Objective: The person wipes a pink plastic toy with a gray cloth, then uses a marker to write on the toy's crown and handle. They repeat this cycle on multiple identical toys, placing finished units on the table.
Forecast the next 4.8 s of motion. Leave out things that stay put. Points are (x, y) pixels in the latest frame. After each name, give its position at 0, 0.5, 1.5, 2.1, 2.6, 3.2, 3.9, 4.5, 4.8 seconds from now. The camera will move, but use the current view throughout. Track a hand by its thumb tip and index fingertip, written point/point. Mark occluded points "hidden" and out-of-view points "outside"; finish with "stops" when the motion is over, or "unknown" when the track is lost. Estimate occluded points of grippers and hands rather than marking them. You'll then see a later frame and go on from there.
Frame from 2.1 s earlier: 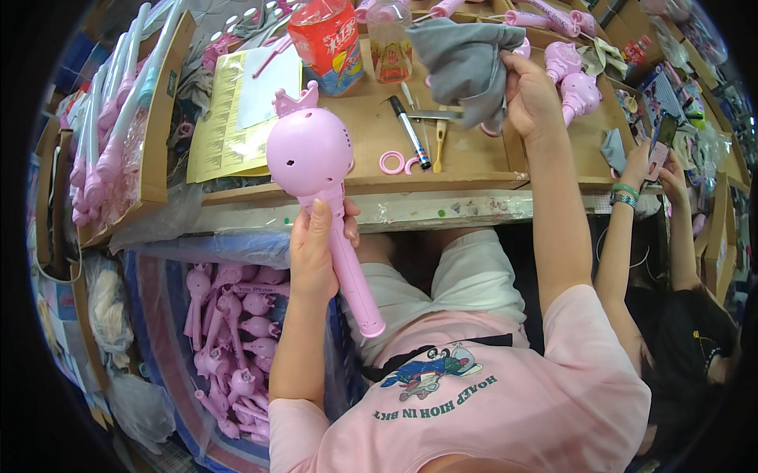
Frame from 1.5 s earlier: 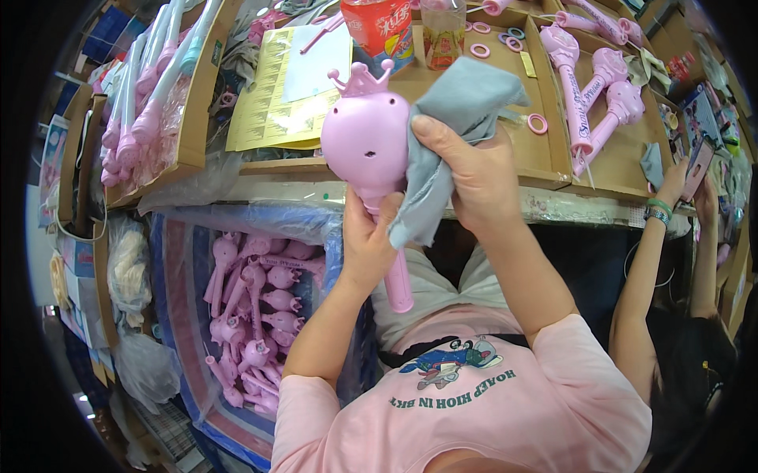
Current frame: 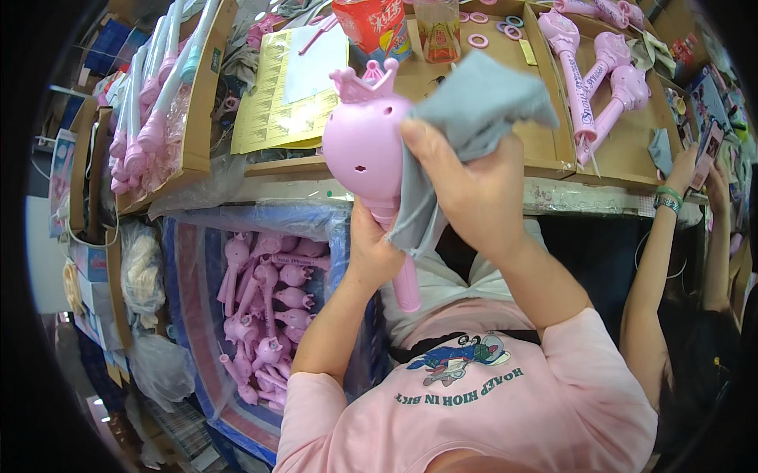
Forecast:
pink crown-topped toy wand: (380, 187) (348, 179) (360, 203) (366, 198) (371, 190) (333, 170) (337, 180) (351, 173) (353, 177)
gray cloth: (464, 124) (460, 177) (462, 215) (443, 236) (446, 228) (504, 114) stops
thin white pen-like tool: (453, 76) (453, 76) (453, 76) (453, 76) (453, 76) (453, 76) (425, 72) (388, 69) (396, 79)
left hand: (417, 210)/(396, 168) (370, 194)/(369, 184) (400, 220)/(391, 194) (402, 215)/(396, 182) (379, 202)/(392, 175) (356, 179)/(326, 158) (337, 186)/(351, 171) (372, 191)/(352, 160) (376, 185)/(345, 163)
right hand: (415, 127)/(418, 136) (428, 156)/(434, 113) (423, 164)/(424, 167) (415, 192)/(413, 166) (456, 201)/(461, 192) (427, 205)/(424, 190) (455, 73)/(456, 65) (369, 82)/(355, 57) (417, 92)/(414, 85)

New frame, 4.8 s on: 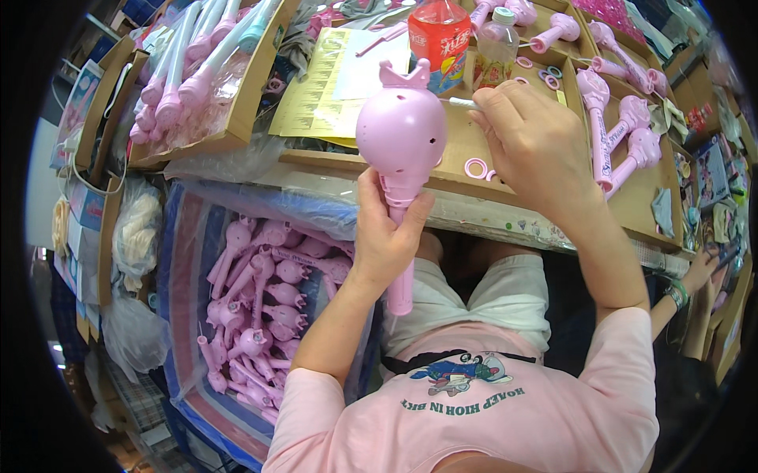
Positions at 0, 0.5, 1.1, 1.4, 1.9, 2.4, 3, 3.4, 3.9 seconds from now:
pink crown-topped toy wand: (400, 183) (413, 197) (551, 43) (623, 46) (616, 41) stops
pink crown-topped toy wand: hidden hidden hidden hidden hidden (252, 287) (383, 189) (405, 224) (415, 220)
gray cloth: (539, 155) (539, 155) (539, 155) (539, 155) (539, 155) (539, 155) (539, 155) (539, 155) (545, 128)
thin white pen-like tool: (464, 103) (475, 123) stops
left hand: (423, 195)/(396, 168) (435, 207)/(404, 174) (461, 61)/outside (265, 195)/(253, 176) (338, 320)/(330, 319) (272, 277)/(267, 285) (348, 186)/(386, 165) (400, 203)/(424, 213) (424, 210)/(432, 217)
right hand: (490, 120)/(492, 113) (486, 132)/(503, 132) (541, 113)/(523, 108) (613, 32)/(610, 47) (547, 85)/(547, 65) (424, 205)/(414, 194) (396, 311)/(386, 286) (513, 153)/(522, 136) (580, 104)/(563, 95)

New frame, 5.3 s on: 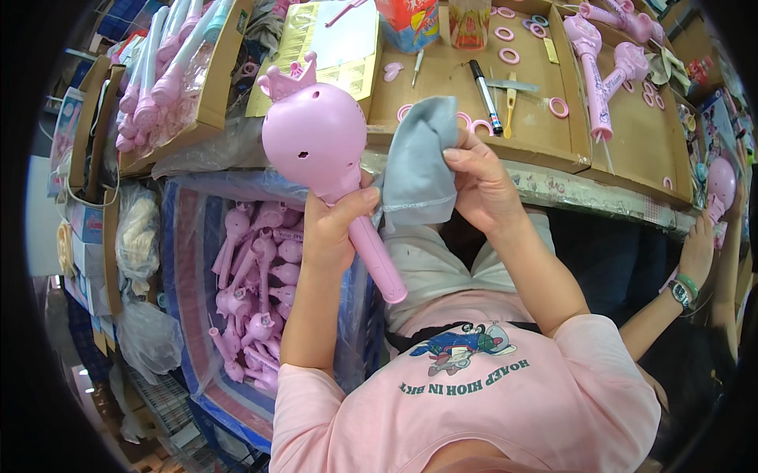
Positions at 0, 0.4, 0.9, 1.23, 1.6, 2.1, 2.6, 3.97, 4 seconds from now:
pink crown-topped toy wand: (334, 183) (352, 172) (288, 148) (353, 162) (398, 176) (425, 189) (420, 176) (402, 180) (405, 180)
gray cloth: (422, 163) (423, 166) (408, 200) (501, 136) (399, 85) (421, 132) (516, 78) (538, 83) (551, 86)
left hand: (369, 191)/(359, 155) (396, 175)/(378, 145) (326, 144)/(321, 124) (385, 160)/(378, 146) (441, 182)/(407, 130) (464, 217)/(455, 206) (442, 187)/(407, 136) (423, 209)/(421, 165) (427, 210)/(423, 162)
right hand: (451, 151)/(439, 138) (440, 170)/(451, 153) (452, 193)/(425, 179) (501, 138)/(489, 119) (380, 147)/(386, 78) (466, 69)/(427, 71) (515, 67)/(485, 58) (543, 82)/(517, 55) (545, 74)/(521, 41)

